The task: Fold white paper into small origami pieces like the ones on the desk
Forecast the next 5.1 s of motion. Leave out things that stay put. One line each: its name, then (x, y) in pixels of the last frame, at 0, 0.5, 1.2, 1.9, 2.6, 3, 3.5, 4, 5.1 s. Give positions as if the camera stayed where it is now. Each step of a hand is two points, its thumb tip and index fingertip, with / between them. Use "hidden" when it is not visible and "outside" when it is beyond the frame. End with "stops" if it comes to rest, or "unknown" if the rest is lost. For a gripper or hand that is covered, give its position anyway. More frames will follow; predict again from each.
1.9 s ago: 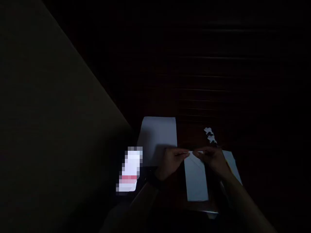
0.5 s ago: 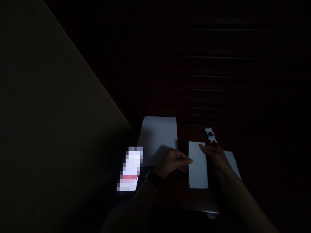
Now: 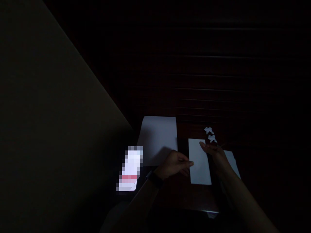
folded white paper: (199, 162) (196, 157) (199, 155) (192, 165) (193, 169) (195, 171) (195, 170) (190, 167) (190, 170)
left hand: (194, 163)/(193, 168) (191, 159)/(192, 163) (195, 167)/(193, 169) (183, 149)/(185, 151) (186, 149)/(186, 146) (187, 150)/(188, 148) (185, 149)/(186, 148) (182, 147)/(182, 144) (171, 138)/(181, 143)
right hand: (203, 145)/(204, 151) (194, 150)/(192, 152) (196, 148)/(197, 147) (192, 154)/(189, 155) (195, 151)/(199, 158) (197, 150)/(198, 155) (198, 150)/(196, 155) (195, 153)/(193, 158) (194, 156)/(196, 164)

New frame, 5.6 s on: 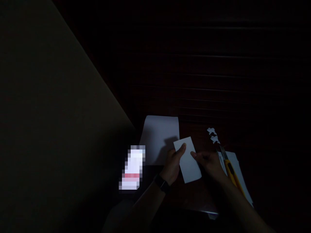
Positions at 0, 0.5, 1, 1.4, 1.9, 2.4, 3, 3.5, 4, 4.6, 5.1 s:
folded white paper: (188, 160) (188, 161) (188, 160) (187, 160) (186, 156) (193, 150) (191, 147) (191, 147) (194, 149) (189, 151) (188, 149)
left hand: (184, 147)/(189, 151) (185, 146)/(190, 145) (188, 149)/(197, 145) (190, 153)/(196, 145) (187, 147)/(195, 144) (186, 147)/(189, 147) (183, 147)/(186, 145) (184, 148)/(184, 145) (187, 150)/(187, 147) (186, 148)/(187, 154) (185, 147)/(183, 155)
right hand: (195, 154)/(193, 160) (194, 154)/(194, 161) (195, 153)/(194, 157) (195, 155)/(192, 159) (195, 154)/(192, 158) (201, 150)/(199, 151) (200, 150)/(197, 152) (196, 153)/(199, 160) (197, 152)/(196, 156) (196, 153)/(195, 156) (196, 152)/(196, 160)

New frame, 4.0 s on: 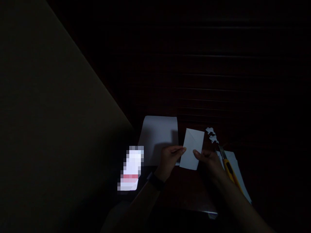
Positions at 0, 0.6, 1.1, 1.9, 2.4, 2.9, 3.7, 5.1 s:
folded white paper: (192, 149) (187, 151) (187, 149) (181, 148) (183, 148) (189, 157) (186, 154) (190, 185)
left hand: (185, 150)/(186, 147) (184, 149)/(185, 154) (183, 147)/(182, 155) (176, 144)/(176, 149) (178, 145)/(179, 149) (186, 153)/(186, 156) (184, 150)/(183, 154) (189, 176)/(188, 174)
right hand: (196, 152)/(194, 156) (195, 152)/(194, 156) (194, 152)/(194, 160) (191, 154)/(192, 151) (196, 152)/(196, 151) (198, 151)/(199, 156) (201, 147)/(196, 149) (194, 174)/(192, 177)

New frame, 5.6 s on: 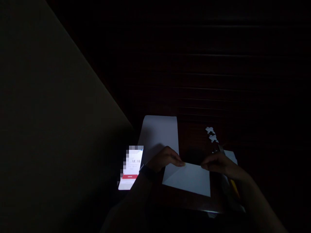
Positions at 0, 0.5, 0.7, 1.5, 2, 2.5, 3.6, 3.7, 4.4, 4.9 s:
folded white paper: (187, 179) (192, 164) (193, 168) (195, 148) (186, 151) (181, 148) (177, 145) (178, 144) (193, 153) (192, 153)
left hand: (185, 166)/(183, 165) (188, 157)/(189, 159) (189, 159)/(190, 160) (185, 149)/(192, 158) (181, 146)/(186, 147) (177, 142)/(182, 145) (172, 138)/(176, 141) (173, 139)/(177, 142) (186, 152)/(187, 153) (183, 150)/(185, 152)
right hand: (205, 167)/(202, 169) (200, 152)/(199, 154) (200, 153)/(200, 157) (208, 148)/(206, 147) (194, 168)/(186, 164) (196, 165)/(188, 159) (196, 166)/(191, 165) (199, 160)/(196, 157) (198, 153)/(196, 153) (202, 150)/(200, 137)

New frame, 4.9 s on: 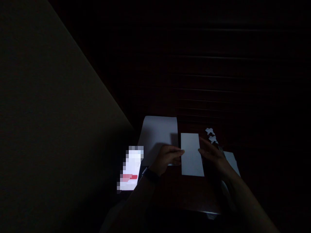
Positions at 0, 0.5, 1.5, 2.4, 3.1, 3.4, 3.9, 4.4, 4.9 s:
folded white paper: (191, 154) (194, 156) (193, 151) (197, 151) (192, 156) (192, 156) (194, 159) stops
left hand: (183, 151)/(185, 153) (180, 145)/(186, 150) (182, 146)/(183, 143) (189, 152)/(190, 147) (187, 151)/(189, 146) (188, 152)/(192, 146) (191, 155)/(195, 147) (190, 155)/(194, 147) (187, 153)/(189, 146)
right hand: (202, 151)/(200, 138) (199, 162)/(192, 158) (201, 152)/(198, 156) (200, 147)/(202, 140) (194, 151)/(192, 146) (196, 151)/(193, 146) (199, 150)/(197, 150) (197, 151)/(195, 150) (194, 151)/(196, 144)

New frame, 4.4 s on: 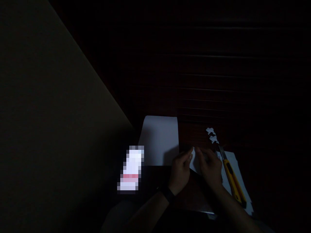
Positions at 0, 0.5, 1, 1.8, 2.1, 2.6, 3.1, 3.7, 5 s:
folded white paper: (195, 161) (195, 159) (194, 156) (190, 155) (191, 151) (194, 158) (190, 157) (189, 161) (190, 161)
left hand: (192, 156)/(195, 148) (189, 154)/(190, 147) (187, 152)/(187, 145) (185, 150)/(186, 147) (182, 148)/(184, 144) (191, 153)/(194, 148) (187, 150)/(189, 144) (189, 151)/(192, 150) (186, 151)/(187, 150)
right hand: (199, 151)/(197, 150) (195, 151)/(197, 145) (193, 153)/(191, 151) (197, 161)/(189, 154) (203, 153)/(203, 140) (200, 151)/(197, 151) (197, 152)/(196, 153) (196, 154)/(196, 154) (199, 153)/(198, 154)

